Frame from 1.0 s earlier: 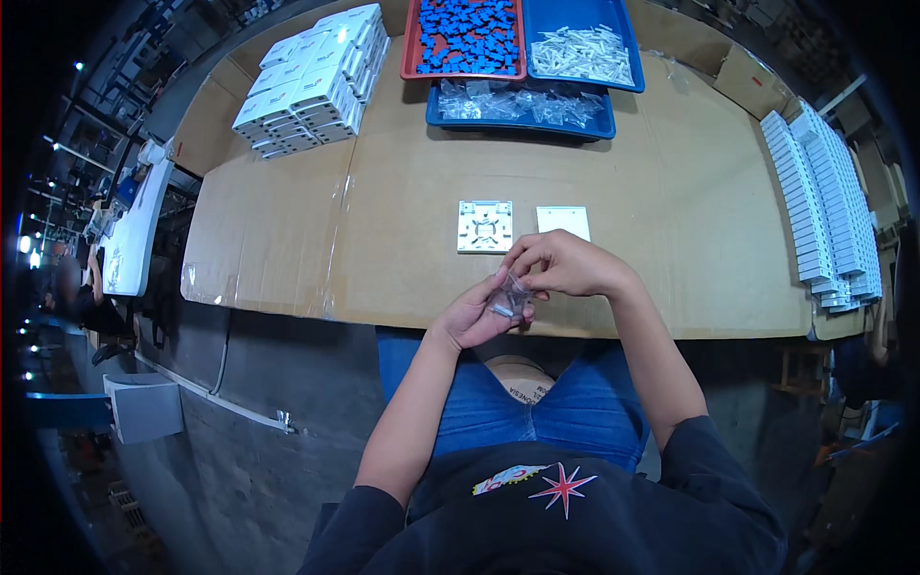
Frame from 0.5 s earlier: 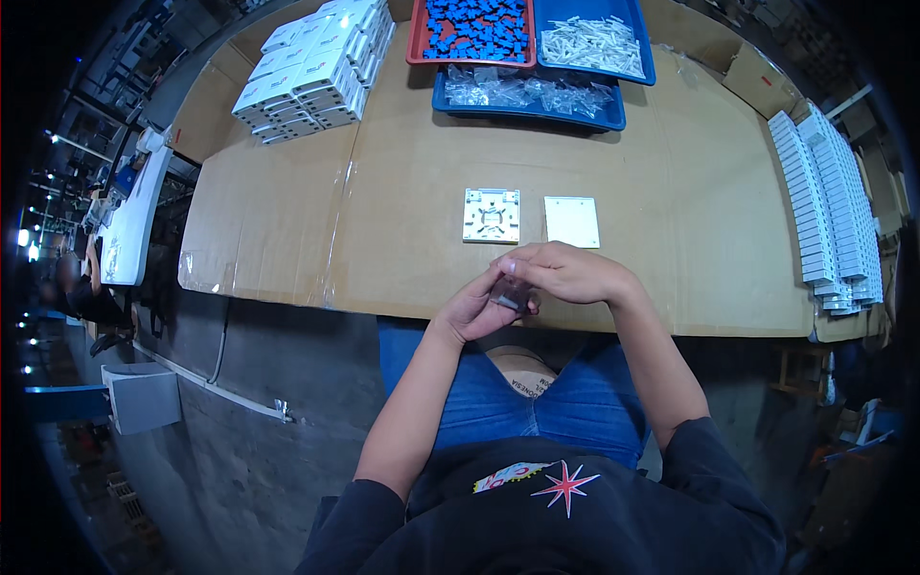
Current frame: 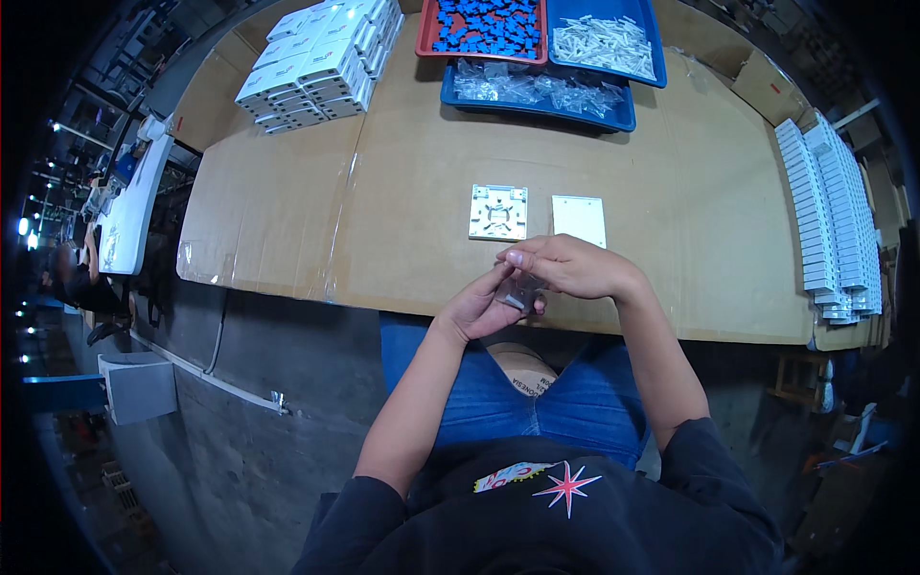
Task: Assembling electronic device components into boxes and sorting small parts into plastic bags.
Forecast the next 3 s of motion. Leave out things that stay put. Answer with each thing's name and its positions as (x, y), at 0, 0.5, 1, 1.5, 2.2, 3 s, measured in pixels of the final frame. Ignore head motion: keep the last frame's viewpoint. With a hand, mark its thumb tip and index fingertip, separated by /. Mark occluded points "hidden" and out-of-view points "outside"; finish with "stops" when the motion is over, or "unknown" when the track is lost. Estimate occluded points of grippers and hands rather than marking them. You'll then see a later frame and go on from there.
white plastic wall anchor: hidden hidden hidden (628, 24) (647, 43) (550, 253)
left hand: (503, 254)/(540, 265) (500, 249)/(551, 270) (502, 252)/(556, 276) (507, 257)/(559, 287) (503, 256)/(551, 274) (495, 250)/(542, 263)
right hand: (512, 259)/(505, 270) (554, 183)/(542, 199) (644, 43)/(642, 39) (637, 26)/(633, 20) (655, 51)/(649, 43) (561, 251)/(554, 245)

